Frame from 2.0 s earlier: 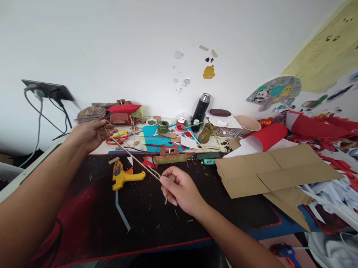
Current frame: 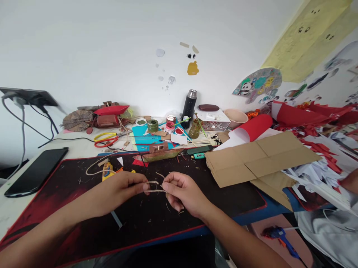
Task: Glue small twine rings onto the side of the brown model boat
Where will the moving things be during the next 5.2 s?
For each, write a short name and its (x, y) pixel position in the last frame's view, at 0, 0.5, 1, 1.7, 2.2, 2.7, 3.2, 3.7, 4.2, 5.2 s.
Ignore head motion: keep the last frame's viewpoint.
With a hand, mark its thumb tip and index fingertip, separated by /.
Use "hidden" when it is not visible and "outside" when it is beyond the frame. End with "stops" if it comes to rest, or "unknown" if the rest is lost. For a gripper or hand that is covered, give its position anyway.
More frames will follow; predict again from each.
left hand: (153, 185)/(147, 196) (153, 168)/(149, 179) (157, 171)/(145, 189) (159, 178)/(150, 193) (160, 177)/(151, 195) (164, 182)/(156, 198) (163, 181)/(157, 196) (162, 176)/(153, 190) (157, 176)/(151, 187) (154, 181)/(154, 187)
right hand: (161, 182)/(165, 186) (156, 173)/(156, 176) (152, 171)/(155, 176) (156, 170)/(157, 175) (154, 169)/(155, 175) (154, 170)/(154, 178) (157, 170)/(158, 177) (159, 169)/(160, 175) (159, 174)/(158, 179) (160, 169)/(162, 176)

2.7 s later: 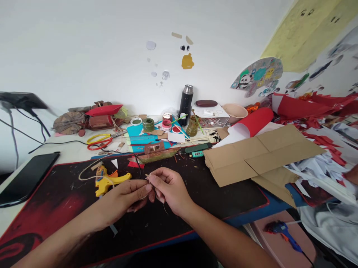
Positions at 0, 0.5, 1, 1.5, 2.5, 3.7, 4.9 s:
long jute twine: (92, 164) (94, 164) (93, 164) (93, 163) (92, 164) (88, 168) (83, 167)
left hand: (158, 186)/(152, 203) (158, 185)/(153, 200) (156, 179)/(149, 194) (151, 179)/(146, 191) (149, 185)/(150, 190) (141, 184)/(143, 190) (136, 189)/(139, 193)
right hand: (148, 174)/(149, 181) (151, 174)/(154, 180) (153, 172)/(156, 178) (153, 177)/(154, 182) (155, 172)/(158, 179) (155, 173)/(158, 181) (148, 176)/(154, 184)

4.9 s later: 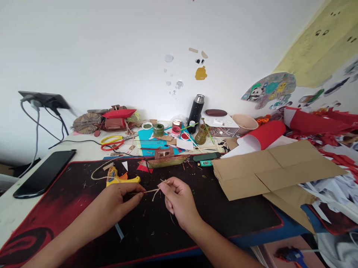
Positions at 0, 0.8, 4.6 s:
long jute twine: (101, 167) (98, 167) (94, 150)
red and yellow scissors: (115, 142) (115, 142) (98, 172)
left hand: (146, 193)/(148, 198) (137, 179)/(137, 184) (100, 169)/(107, 165)
right hand: (160, 182)/(163, 190) (158, 178)/(158, 181) (102, 195)/(94, 191)

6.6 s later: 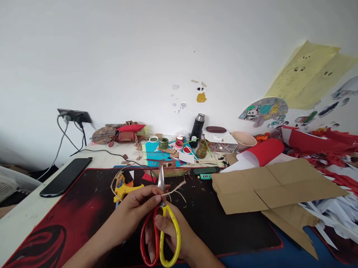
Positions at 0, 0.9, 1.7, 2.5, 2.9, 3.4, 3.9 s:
long jute twine: (114, 180) (128, 170) (119, 172) (111, 181) (108, 184) stops
red and yellow scissors: (162, 217) (161, 228) (160, 226) (156, 220) (155, 219) (155, 219) (155, 223)
left hand: (163, 193)/(163, 198) (138, 175)/(142, 173) (137, 175)/(140, 172) (140, 185)/(140, 185) (139, 191)/(142, 192) (141, 196)/(143, 199) (142, 200)/(144, 203)
right hand: (156, 217)/(145, 209) (158, 250)/(141, 218) (151, 226)/(145, 225) (139, 220)/(141, 218) (137, 221)/(141, 220) (136, 222)/(142, 225) (141, 224)/(148, 230)

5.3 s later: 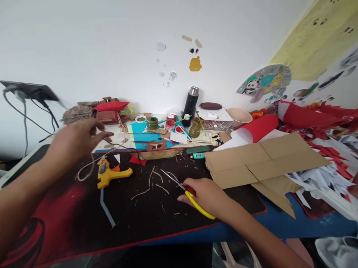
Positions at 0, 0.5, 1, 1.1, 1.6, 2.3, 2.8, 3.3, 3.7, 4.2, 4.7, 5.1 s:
long jute twine: (87, 167) (79, 164) stops
red and yellow scissors: (189, 193) (193, 184) (194, 180) stops
short twine piece: (150, 176) (150, 176) (156, 161) (157, 158) (163, 144) (161, 143) (161, 148) (163, 150) (155, 143) (159, 141) (165, 142) (165, 144)
right hand: (180, 199)/(184, 190) (192, 187)/(192, 181) (196, 185)/(193, 176) (195, 183)/(192, 174) (166, 156)/(164, 163) (163, 137)/(162, 144) (163, 143)/(164, 149) (165, 140)/(165, 148) (159, 132)/(159, 139) (161, 133)/(161, 141) (167, 133)/(167, 139) (167, 133)/(166, 140)

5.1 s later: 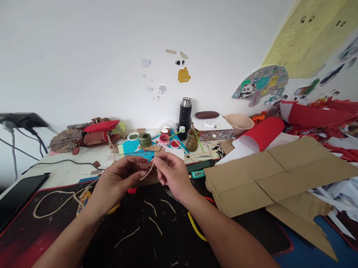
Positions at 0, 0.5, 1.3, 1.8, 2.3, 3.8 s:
left hand: (150, 172)/(145, 163) (150, 174)/(148, 169) (146, 170)/(142, 170) (149, 174)/(144, 175) stops
right hand: (152, 157)/(154, 163) (153, 157)/(154, 163) (151, 159)/(153, 164) (150, 160)/(153, 165) stops

